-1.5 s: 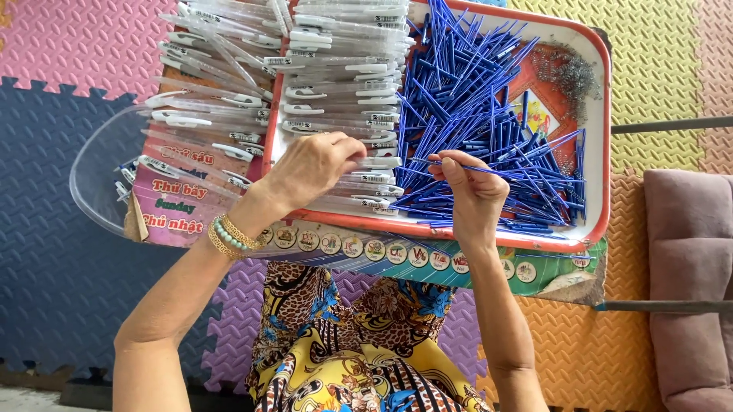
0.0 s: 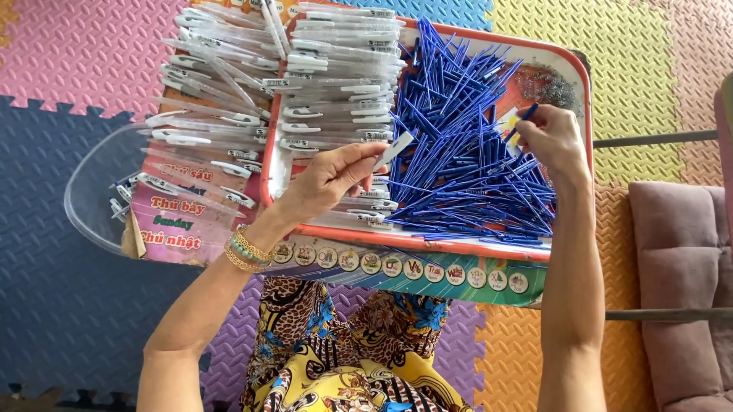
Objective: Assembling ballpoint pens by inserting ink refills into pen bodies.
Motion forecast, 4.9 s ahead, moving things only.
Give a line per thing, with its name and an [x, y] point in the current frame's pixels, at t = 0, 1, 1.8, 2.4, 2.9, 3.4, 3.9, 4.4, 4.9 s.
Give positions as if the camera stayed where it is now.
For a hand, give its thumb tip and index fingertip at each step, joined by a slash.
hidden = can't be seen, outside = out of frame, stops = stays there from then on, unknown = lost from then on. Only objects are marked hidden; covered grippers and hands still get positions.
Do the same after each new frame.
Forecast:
blue ink refill: [511, 135] [522, 125] [518, 139] [520, 131] [455, 146] hidden hidden hidden hidden
clear pen barrel with white clip: [376, 162] [386, 160] [416, 140] [402, 143] [405, 155] [383, 170] [381, 171] [387, 172] [388, 171]
dark blue pen plunger: [525, 118] [558, 118] [560, 123] [610, 130] [501, 132] [467, 142] [452, 150] [451, 158] [425, 160]
left hand: [368, 161]/[387, 145] [392, 166]/[398, 162] [414, 145]/[411, 154] [407, 158]/[419, 150] [407, 167]/[423, 152] [387, 178]/[402, 161] [387, 180]/[400, 160] stops
right hand: [518, 121]/[517, 117] [555, 112]/[545, 114] [539, 129]/[535, 131] [603, 129]/[595, 127] [497, 134]/[485, 118] [470, 143]/[470, 139] [452, 142]/[453, 133] [449, 156]/[453, 148] [433, 155]/[432, 149]

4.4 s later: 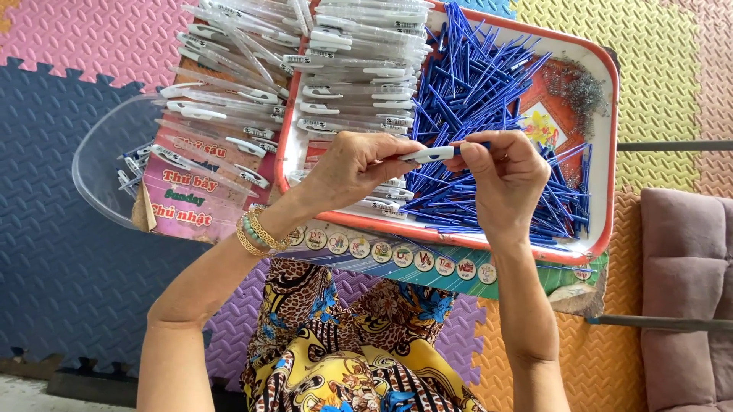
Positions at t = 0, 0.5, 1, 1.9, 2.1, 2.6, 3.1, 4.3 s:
clear pen barrel with white clip: [403, 159] [405, 158] [405, 161] [386, 153] [372, 152] [145, 141] [359, 169] [375, 175]
dark blue pen plunger: [470, 148] [443, 149] [441, 156] [420, 141] [406, 140] [145, 106] [380, 158] [413, 157]
blue ink refill: hidden hidden hidden hidden hidden [427, 174] [404, 171] [455, 160]
left hand: [409, 167]/[423, 146] [408, 169]/[421, 146] [405, 170]/[420, 152] [386, 164]/[396, 139] [376, 166]/[384, 142] [139, 148]/[130, 126] [351, 168]/[366, 158] [372, 184]/[387, 164]
right hand: [467, 146]/[472, 137] [451, 144]/[451, 137] [459, 147]/[454, 150] [435, 149]/[431, 127] [421, 150]/[415, 121] [435, 175]/[438, 173] [390, 166]/[379, 141] [422, 153]/[409, 150]

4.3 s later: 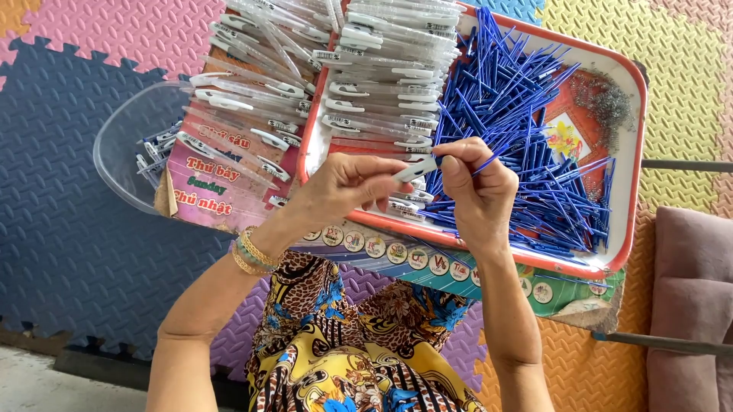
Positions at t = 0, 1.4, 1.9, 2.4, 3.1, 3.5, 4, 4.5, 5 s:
clear pen barrel with white clip: [397, 177] [388, 187] [387, 180] [390, 179] [393, 176] [384, 176] [376, 180] [384, 184] [370, 183]
dark blue pen plunger: [438, 161] [427, 168] [430, 162] [436, 164] [437, 162] [476, 153] [454, 161] [462, 170] [473, 165]
blue ink refill: [481, 167] [478, 167] [478, 163] [483, 163] [487, 160] [561, 148] [540, 169] [541, 181] [552, 183]
left hand: [394, 186]/[409, 166] [388, 169]/[395, 200] [380, 201]/[390, 171] [389, 191]/[399, 166] [392, 185]/[403, 163] [382, 186]/[394, 164] [393, 194]/[409, 160] [409, 191]/[433, 168] [396, 186]/[411, 162]
right hand: [447, 158]/[434, 155] [436, 162]/[425, 162] [442, 155]/[433, 162] [442, 158]/[438, 162] [443, 153]/[439, 160] [525, 128]/[510, 146] [487, 146]/[489, 140] [499, 149]/[495, 151] [516, 154]/[511, 156]

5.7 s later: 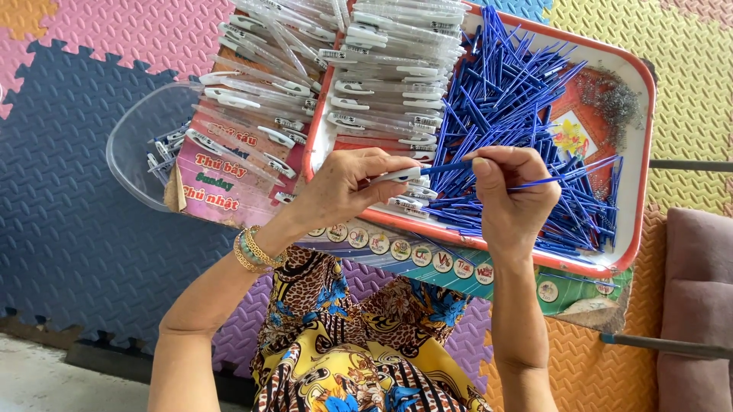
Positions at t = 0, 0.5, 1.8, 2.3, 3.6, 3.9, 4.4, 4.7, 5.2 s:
clear pen barrel with white clip: [376, 180] [381, 179] [394, 177] hidden hidden hidden hidden hidden hidden
dark blue pen plunger: [449, 167] [441, 171] [430, 168] hidden hidden hidden hidden hidden hidden
blue ink refill: [527, 184] [516, 188] [476, 198] [553, 182] [557, 153] [545, 144] [549, 147] [624, 157] [597, 196]
left hand: [402, 186]/[415, 161] [401, 192]/[409, 167] [401, 192]/[413, 163] [291, 157]/[284, 124] [483, 156]/[495, 153] [494, 164]/[505, 160] [517, 159]/[525, 161] [523, 166]/[516, 164] [491, 174]/[496, 178]
right hand: [480, 158]/[481, 156] [460, 164]/[464, 159] [449, 165]/[439, 169] [539, 165]/[513, 152] [543, 150]/[547, 137] [527, 150]/[531, 143] [533, 153]/[539, 146] [602, 151]/[578, 159] [578, 179]/[560, 184]

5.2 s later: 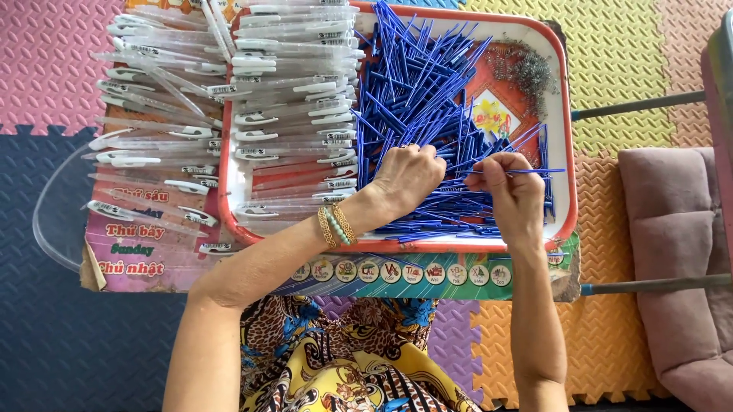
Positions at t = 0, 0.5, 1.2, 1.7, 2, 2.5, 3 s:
blue ink refill: [513, 172] [502, 174] [497, 173] [472, 172] [447, 169] [440, 160] [473, 112]
clear pen barrel with white clip: hidden hidden [310, 160] [310, 160] [312, 162] [321, 164] [311, 127]
left hand: [424, 166]/[428, 169] [434, 170]/[435, 170] [436, 172]/[443, 172] [313, 169]/[315, 166] [313, 163]/[315, 166] [318, 152]/[321, 155] [313, 110]/[320, 108]
right hand: [491, 159]/[479, 167] [482, 166]/[479, 167] [480, 163]/[468, 164] [442, 166]/[432, 163] [405, 165]/[397, 163] [401, 154]/[391, 155] [432, 109]/[428, 102]

